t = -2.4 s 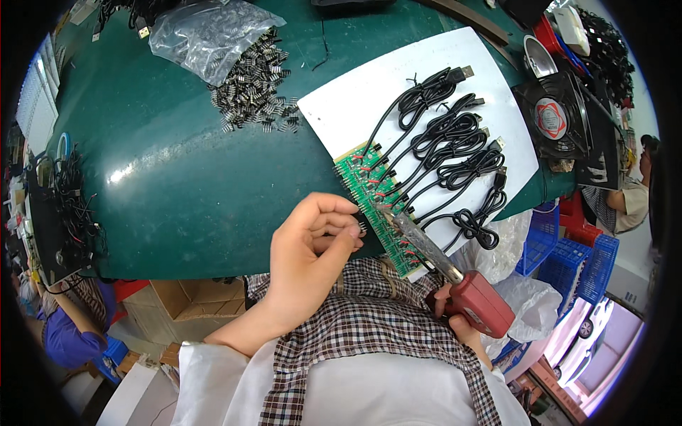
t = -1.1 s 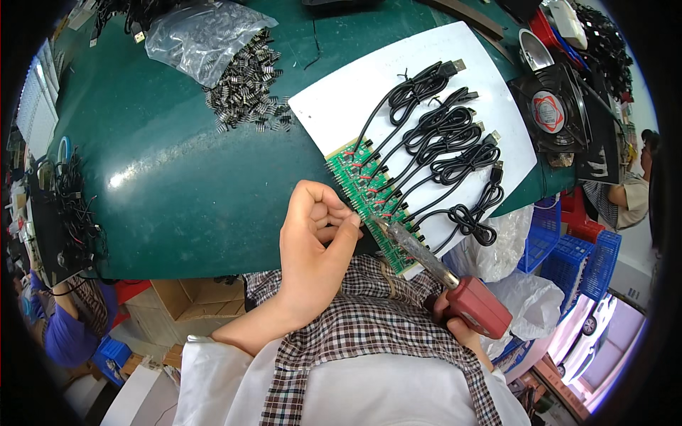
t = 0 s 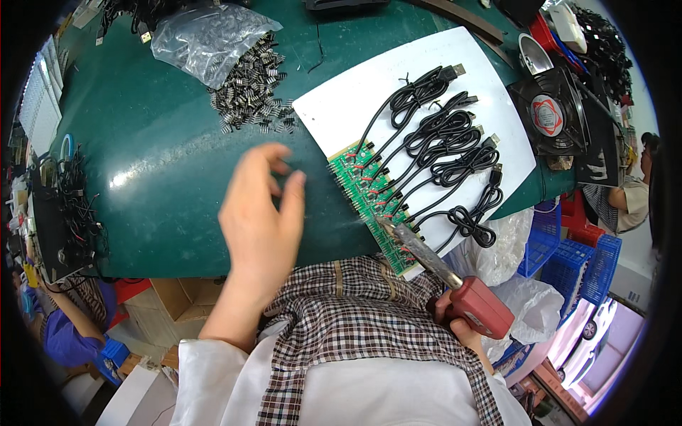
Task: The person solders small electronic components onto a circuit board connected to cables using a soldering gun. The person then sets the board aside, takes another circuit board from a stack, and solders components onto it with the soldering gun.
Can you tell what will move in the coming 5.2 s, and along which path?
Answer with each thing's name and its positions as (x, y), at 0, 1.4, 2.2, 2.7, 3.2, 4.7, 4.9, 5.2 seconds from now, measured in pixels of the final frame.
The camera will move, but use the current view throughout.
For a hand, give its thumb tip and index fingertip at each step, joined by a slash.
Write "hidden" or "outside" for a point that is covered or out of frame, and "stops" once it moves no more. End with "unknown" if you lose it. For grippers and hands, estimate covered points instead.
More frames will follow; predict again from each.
red soldering gun: (466, 293) (533, 289) (483, 301) (469, 299) (461, 301) (462, 294) (456, 303) (469, 298)
small black multi-pin component: hidden (270, 178) (364, 240) (364, 235) (363, 234) (364, 234) (365, 235) hidden
left hand: (290, 179)/(280, 155) (264, 184)/(268, 177) (356, 243)/(346, 228) (357, 235)/(344, 216) (355, 237)/(343, 216) (357, 237)/(345, 216) (358, 238)/(345, 217) (326, 218)/(320, 189)
right hand: (445, 326)/(441, 298) (510, 324)/(519, 274) (467, 338)/(459, 298) (456, 338)/(443, 305) (438, 336)/(440, 302) (454, 329)/(441, 301) (433, 335)/(445, 299) (460, 335)/(448, 293)

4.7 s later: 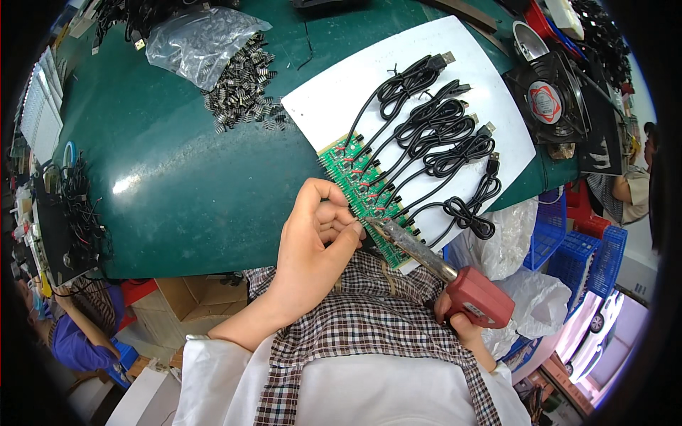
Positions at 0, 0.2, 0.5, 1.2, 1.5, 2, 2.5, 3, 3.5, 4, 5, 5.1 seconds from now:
red soldering gun: (464, 284) (458, 294) (470, 288) (468, 293) (472, 292) (471, 292) (473, 292) (474, 294) (468, 293) stops
small black multi-pin component: hidden hidden hidden hidden (291, 187) (296, 186) (299, 191) (368, 244) (369, 232) stops
left hand: (355, 226)/(342, 204) (355, 226)/(342, 205) (323, 207)/(316, 179) (259, 145)/(257, 140) (277, 183)/(282, 177) (292, 192)/(285, 184) (292, 198)/(290, 189) (362, 246)/(362, 224) (364, 236)/(347, 216) (365, 235)/(348, 216) (361, 236)/(347, 210) (361, 236)/(347, 210)
right hand: (455, 320)/(443, 292) (435, 326)/(447, 290) (461, 326)/(449, 284) (443, 329)/(447, 293) (456, 329)/(445, 292) (454, 330)/(443, 291) (459, 328)/(445, 291) (461, 332)/(445, 296) (453, 326)/(445, 303) (441, 329)/(450, 291) stops

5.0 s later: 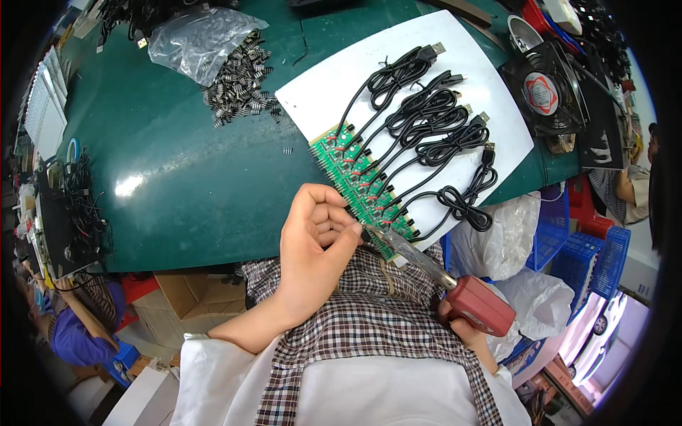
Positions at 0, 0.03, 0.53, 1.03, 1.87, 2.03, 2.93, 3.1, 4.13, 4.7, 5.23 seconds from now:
red soldering gun: (464, 292) (463, 292) (463, 292) (461, 294) (462, 295) (464, 296) (594, 252) (566, 206) (496, 297) (470, 298) (466, 295)
small black multi-pin component: hidden hidden hidden hidden hidden (264, 106) (252, 134) (265, 150) (367, 250) (369, 236) (370, 231)
left hand: (355, 228)/(341, 201) (355, 228)/(341, 201) (278, 137)/(270, 114) (278, 129)/(273, 115) (271, 113)/(265, 112) (261, 112)/(258, 111) (240, 140)/(243, 136) (251, 152)/(256, 150) (359, 251)/(368, 241) (364, 234)/(350, 224) (365, 232)/(352, 224)
right hand: (442, 327)/(446, 293) (441, 328)/(446, 293) (441, 326)/(448, 293) (438, 329)/(452, 291) (435, 330)/(456, 288) (438, 331)/(456, 291) (584, 273)/(582, 247) (574, 221)/(570, 200) (476, 337)/(480, 285) (445, 332)/(447, 296) (444, 330)/(443, 293)

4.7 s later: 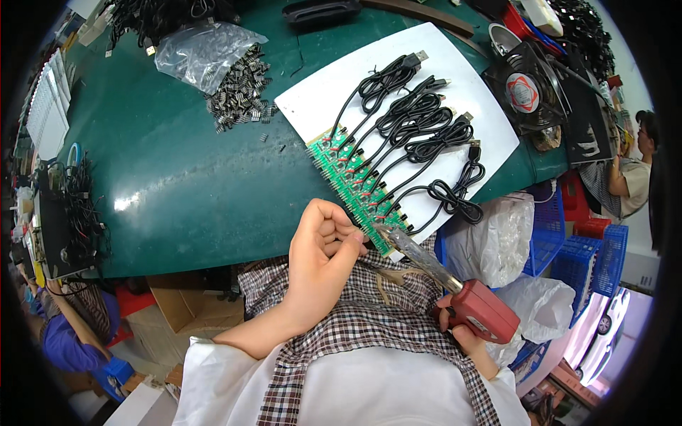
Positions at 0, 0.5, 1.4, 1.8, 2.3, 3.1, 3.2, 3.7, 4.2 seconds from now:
small black multi-pin component: (282, 147) (282, 147) (282, 147) (282, 147) (282, 147) (290, 170) (294, 176) (287, 172) (369, 258)
left hand: (360, 233)/(346, 223) (361, 232)/(348, 223) (359, 229)/(347, 224) (358, 231)/(346, 224) (355, 232)/(345, 221) (273, 167)/(271, 162) (282, 181)/(282, 174) (281, 182)/(276, 168) (359, 262)/(362, 249)
right hand: (446, 331)/(446, 297) (446, 328)/(441, 294) (437, 333)/(447, 298) (433, 332)/(443, 305) (440, 336)/(451, 301) (458, 329)/(449, 297) (464, 331)/(455, 298) (455, 337)/(451, 294) (459, 339)/(449, 300)

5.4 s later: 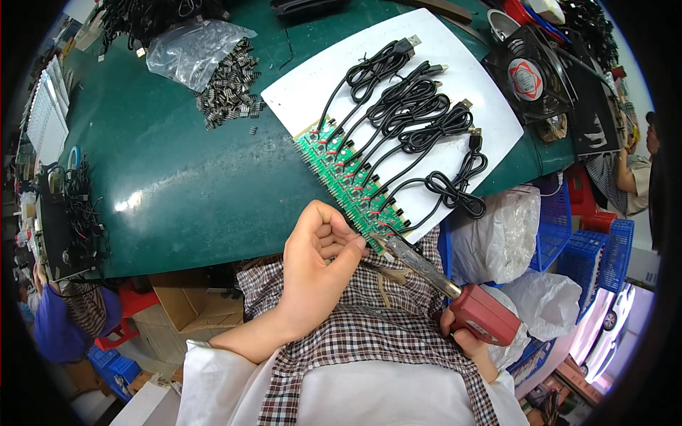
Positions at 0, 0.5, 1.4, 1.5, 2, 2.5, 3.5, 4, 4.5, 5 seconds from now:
red soldering gun: (467, 299) (462, 301) (465, 301) (465, 301) (464, 304) (470, 307) (488, 299) (486, 304) (476, 305) (467, 305)
small black multi-pin component: (253, 130) (253, 130) (253, 130) (253, 130) (253, 130) (253, 130) (329, 221) (370, 268) (375, 254) (376, 250)
right hand: (442, 335)/(448, 303) (437, 338)/(447, 303) (439, 329)/(444, 307) (438, 334)/(441, 311) (442, 337)/(446, 310) (441, 340)/(446, 315) (472, 339)/(461, 298) (468, 343)/(467, 302) (451, 341)/(451, 315) (446, 342)/(449, 308)

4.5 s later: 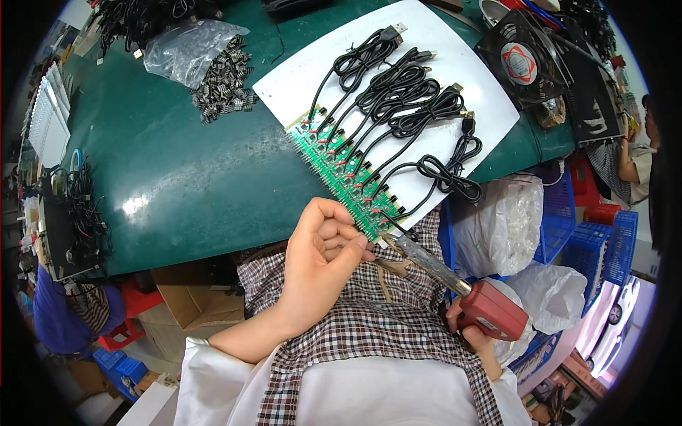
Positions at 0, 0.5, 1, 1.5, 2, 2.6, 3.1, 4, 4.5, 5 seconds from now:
red soldering gun: (477, 296) (468, 296) (469, 298) (475, 301) (483, 298) (504, 294) (518, 293) (505, 157) (543, 275) (538, 267)
green circuit board with black USB cables: (344, 174) (344, 174) (344, 174) (344, 174) (344, 174) (348, 174) (326, 197) hidden hidden hidden
left hand: (361, 238)/(346, 220) (361, 238)/(348, 222) (362, 238)/(348, 223) (362, 237)/(348, 226) (362, 236)/(349, 223) (338, 193)/(297, 138) (305, 216)/(266, 134) outside unknown
right hand: (452, 333)/(452, 306) (447, 334)/(450, 299) (446, 334)/(453, 300) (448, 336)/(455, 302) (460, 337)/(456, 305) (484, 335)/(481, 287) (498, 333)/(505, 280) (506, 288)/(515, 245) (518, 309)/(536, 265) (517, 302)/(534, 260)

